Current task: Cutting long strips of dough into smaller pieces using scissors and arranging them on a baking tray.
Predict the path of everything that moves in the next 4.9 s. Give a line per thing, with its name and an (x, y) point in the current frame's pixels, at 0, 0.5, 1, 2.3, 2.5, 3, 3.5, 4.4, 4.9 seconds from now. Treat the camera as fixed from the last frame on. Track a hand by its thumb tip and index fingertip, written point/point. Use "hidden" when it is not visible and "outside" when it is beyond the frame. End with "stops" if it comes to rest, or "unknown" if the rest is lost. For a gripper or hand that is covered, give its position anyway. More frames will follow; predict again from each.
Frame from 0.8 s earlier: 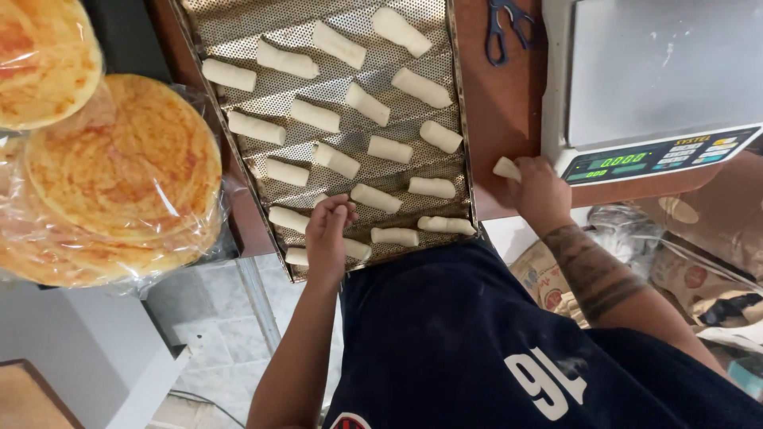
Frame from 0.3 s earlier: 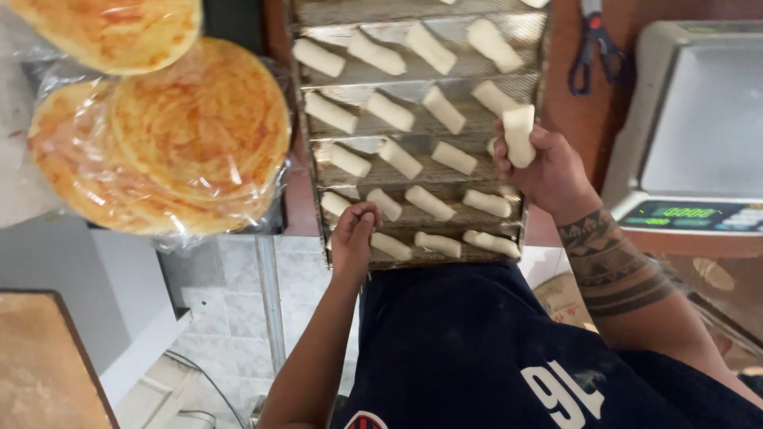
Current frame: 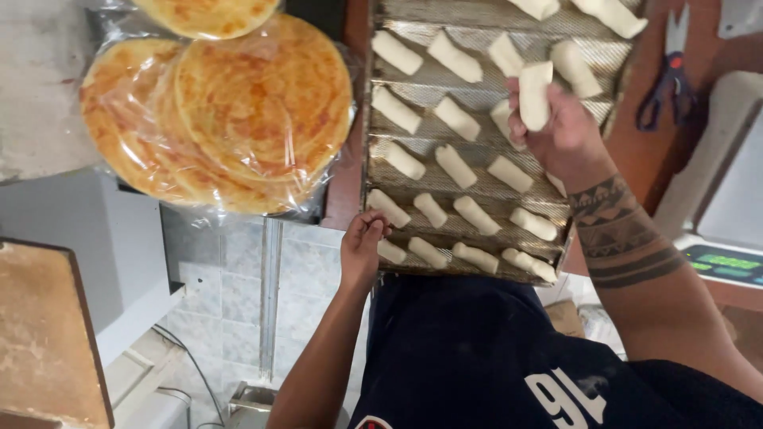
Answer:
short dough piece: (535, 95) outside outside stops
long dough strip: hidden hidden hidden outside outside outside outside (563, 245) (567, 249)
left hand: (377, 222)/(382, 215) (335, 217)/(340, 208) (342, 204)/(349, 194) outside outside outside outside (555, 302)/(545, 268) (546, 288)/(535, 258)
right hand: (549, 85)/(511, 84) outside (442, 14)/outside outside outside outside outside (619, 264)/(635, 248) (649, 116)/(689, 100)

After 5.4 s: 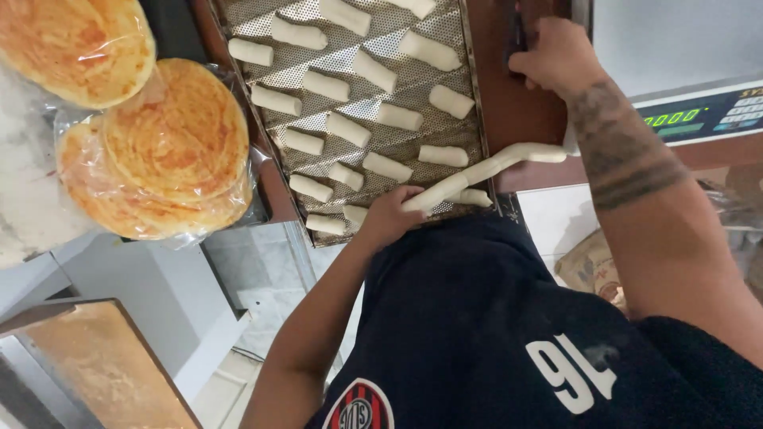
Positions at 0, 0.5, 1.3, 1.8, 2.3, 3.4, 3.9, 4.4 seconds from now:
scissors with dark blue handles: (517, 30) (501, 245) (452, 221) (534, 76) (504, 64) stops
short dough piece: hidden hidden hidden (424, 171) (439, 146) outside stops
left hand: (425, 216)/(423, 192) (421, 190)/(425, 193) (424, 200)/(421, 188) (442, 190)/(432, 161) (436, 152)/(425, 128) (235, 215)/(251, 195) (120, 268)/(131, 208) (260, 376)/(271, 309)
right hand: (517, 68)/(526, 82) (492, 280)/(493, 260) (445, 244)/(453, 250) (516, 112)/(547, 94) (465, 122)/(471, 106) (218, 29)/(222, 14) (560, 180)/(457, 128) (711, 323)/(630, 244)

